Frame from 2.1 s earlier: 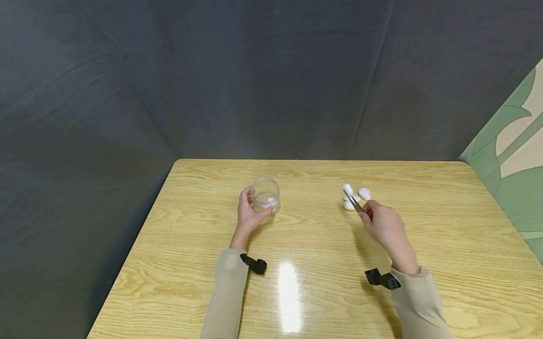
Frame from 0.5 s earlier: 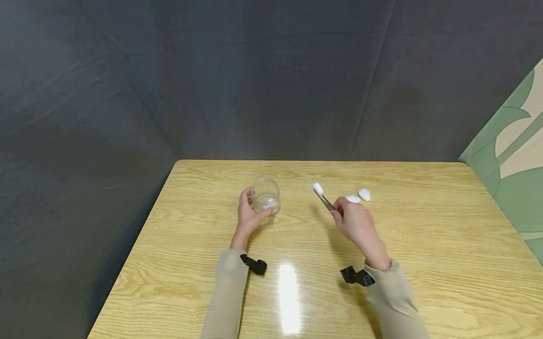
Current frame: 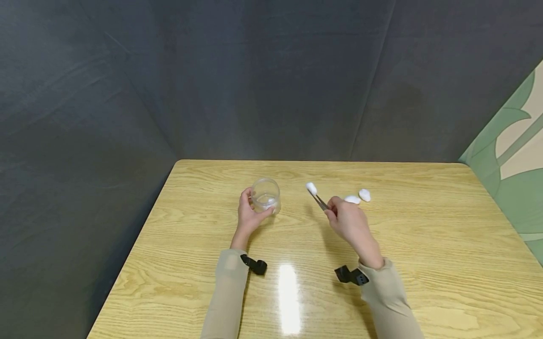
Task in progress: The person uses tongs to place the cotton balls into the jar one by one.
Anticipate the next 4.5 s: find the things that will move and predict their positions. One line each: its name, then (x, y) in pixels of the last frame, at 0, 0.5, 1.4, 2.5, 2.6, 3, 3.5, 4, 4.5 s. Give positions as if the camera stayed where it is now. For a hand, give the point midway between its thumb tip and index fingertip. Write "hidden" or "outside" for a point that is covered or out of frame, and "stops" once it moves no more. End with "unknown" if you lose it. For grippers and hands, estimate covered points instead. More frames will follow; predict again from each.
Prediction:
metal tweezers: (321, 202) (313, 202) (301, 201) (288, 202) (287, 202) (283, 202) (281, 202) stops
white cotton ball: (311, 188) (304, 188) (291, 187) (277, 189) (276, 189) (272, 190) stops
right hand: (334, 211) (326, 211) (313, 209) (299, 211) (299, 211) (295, 210) (293, 210) (293, 208) (292, 206)

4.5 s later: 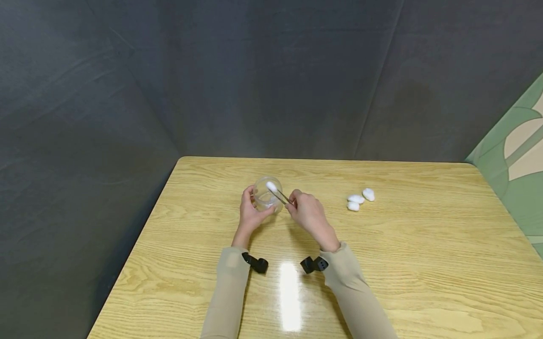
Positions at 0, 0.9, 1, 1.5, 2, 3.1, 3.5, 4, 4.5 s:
metal tweezers: (283, 198) (281, 198) (280, 197) (282, 194) (285, 195) (301, 194) (310, 194) (320, 194) (332, 192)
right hand: (295, 205) (293, 203) (293, 203) (294, 204) (299, 202) (316, 202) (324, 203) (335, 203) (346, 201)

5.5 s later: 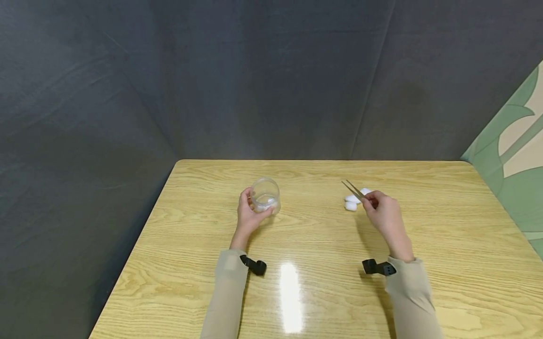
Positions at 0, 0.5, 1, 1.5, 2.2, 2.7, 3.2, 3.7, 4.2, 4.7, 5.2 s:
metal tweezers: (356, 191) (366, 191) (375, 193) (379, 196) (377, 203) (376, 203) (376, 201) (376, 199) (370, 196) (364, 193) (354, 194)
white cotton ball: (366, 191) (366, 191) (366, 191) (366, 191) (365, 195) (365, 195) (366, 193) (364, 189) (357, 185) (351, 183) (339, 185)
right hand: (370, 199) (381, 200) (391, 202) (394, 205) (392, 211) (391, 210) (392, 210) (392, 207) (385, 204) (380, 202) (369, 202)

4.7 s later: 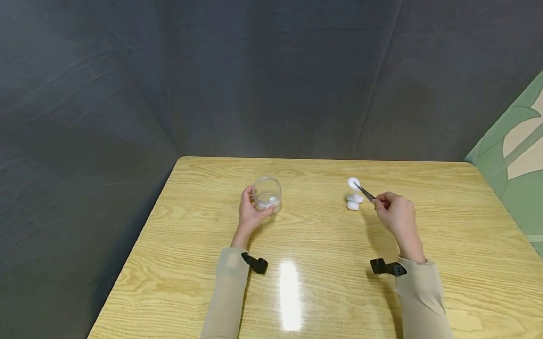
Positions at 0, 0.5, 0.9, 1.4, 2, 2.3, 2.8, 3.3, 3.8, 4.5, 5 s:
metal tweezers: (367, 193) (356, 194) (344, 192) (332, 192) (320, 191) (315, 191) (306, 191) (297, 192) (288, 194) stops
white cotton ball: (354, 183) (342, 185) (331, 183) (318, 183) (306, 182) (301, 183) (292, 183) (283, 185) (275, 187) hidden hidden
right hand: (383, 202) (372, 202) (360, 201) (347, 199) (335, 199) (330, 198) (321, 198) (311, 200) (303, 200) stops

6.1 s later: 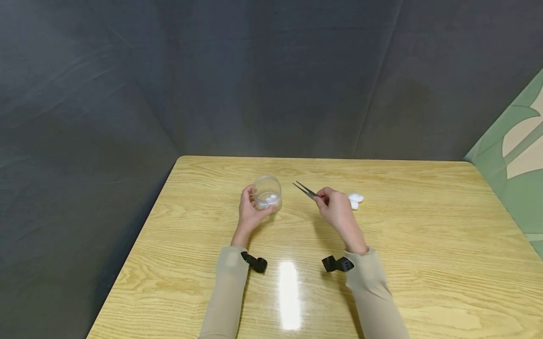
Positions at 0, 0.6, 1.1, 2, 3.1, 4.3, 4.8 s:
metal tweezers: (307, 191) (316, 191) (330, 190) (353, 193) (373, 202) (368, 206) (368, 203)
right hand: (322, 199) (332, 199) (345, 199) (370, 202) (388, 210) (382, 216) (383, 212)

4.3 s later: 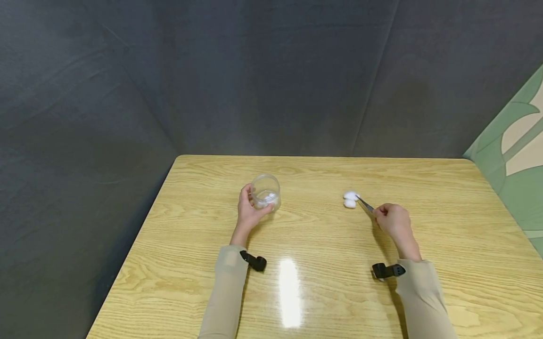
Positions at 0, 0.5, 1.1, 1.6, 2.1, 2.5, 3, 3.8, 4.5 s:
metal tweezers: (367, 204) (367, 201) (362, 196) (358, 193) (351, 188) (343, 186) (328, 186) (306, 185) (293, 189)
white cotton ball: (351, 196) (351, 193) (347, 188) (342, 185) (336, 179) (327, 176) (311, 176) (288, 176) (276, 181)
white cotton ball: (350, 203) (350, 203) (345, 200) (344, 192) stops
right hand: (381, 214) (382, 210) (378, 205) (374, 203) (367, 198) (359, 195) (343, 195) (321, 193) (308, 197)

